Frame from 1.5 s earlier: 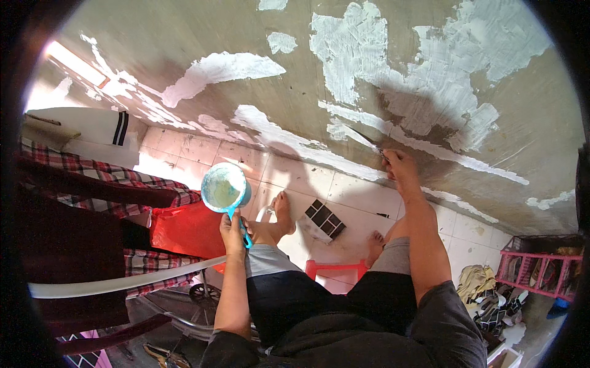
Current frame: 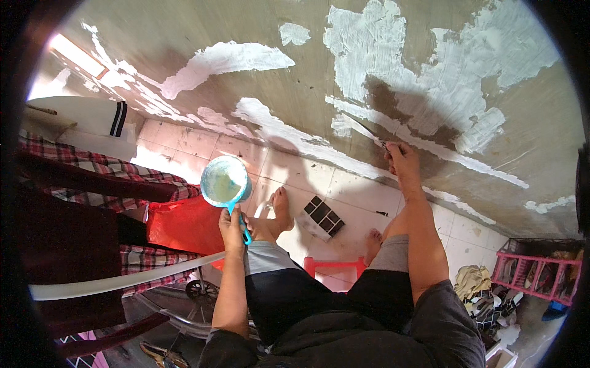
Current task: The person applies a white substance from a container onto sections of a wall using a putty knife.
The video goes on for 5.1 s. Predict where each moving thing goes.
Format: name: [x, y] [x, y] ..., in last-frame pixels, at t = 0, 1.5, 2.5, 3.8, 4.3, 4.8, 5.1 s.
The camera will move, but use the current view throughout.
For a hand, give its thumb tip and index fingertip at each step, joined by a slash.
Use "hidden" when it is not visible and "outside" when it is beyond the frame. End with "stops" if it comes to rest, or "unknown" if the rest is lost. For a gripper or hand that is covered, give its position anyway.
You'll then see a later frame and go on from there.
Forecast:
black-handled putty knife: [371, 135] [369, 141] [373, 139] [369, 136] [371, 143] [363, 143] [358, 147]
right hand: [385, 144]/[382, 146] [382, 146]/[384, 149] [381, 144]/[383, 146] [376, 143]/[381, 139] [380, 149]/[383, 145] [369, 149]/[372, 146] [368, 153]/[372, 150]

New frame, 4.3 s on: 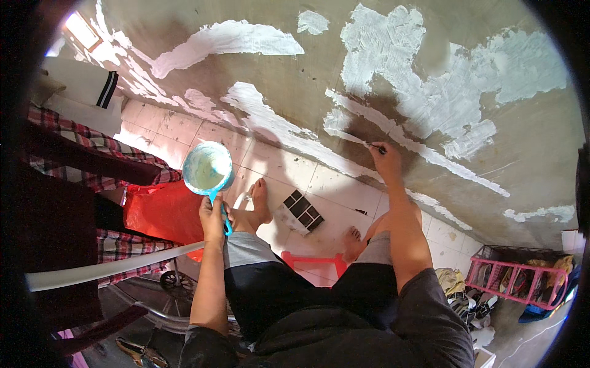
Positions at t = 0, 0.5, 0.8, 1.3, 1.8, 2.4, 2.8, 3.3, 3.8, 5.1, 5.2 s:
black-handled putty knife: [361, 142] [354, 140] [349, 143] [367, 141] [367, 136] [361, 130] [368, 126] [373, 125] [374, 127] [349, 136] [360, 134]
right hand: [370, 148]/[372, 145] [360, 147]/[363, 144] [359, 151]/[363, 148] [373, 149]/[376, 146] [372, 143]/[375, 141] [369, 137]/[372, 134] [377, 132]/[380, 131] [383, 134]/[385, 132] [385, 135]/[388, 134] [358, 143]/[361, 142] [365, 142]/[369, 140]

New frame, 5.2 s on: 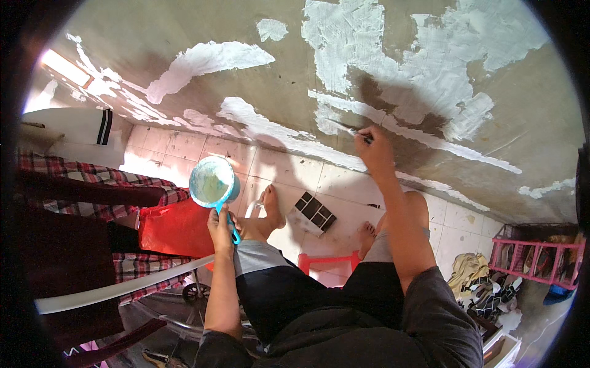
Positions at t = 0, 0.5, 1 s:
black-handled putty knife: [351, 130] [340, 138] [343, 145]
right hand: [358, 137]/[362, 134] [348, 143]/[354, 141] [350, 148]/[355, 147]

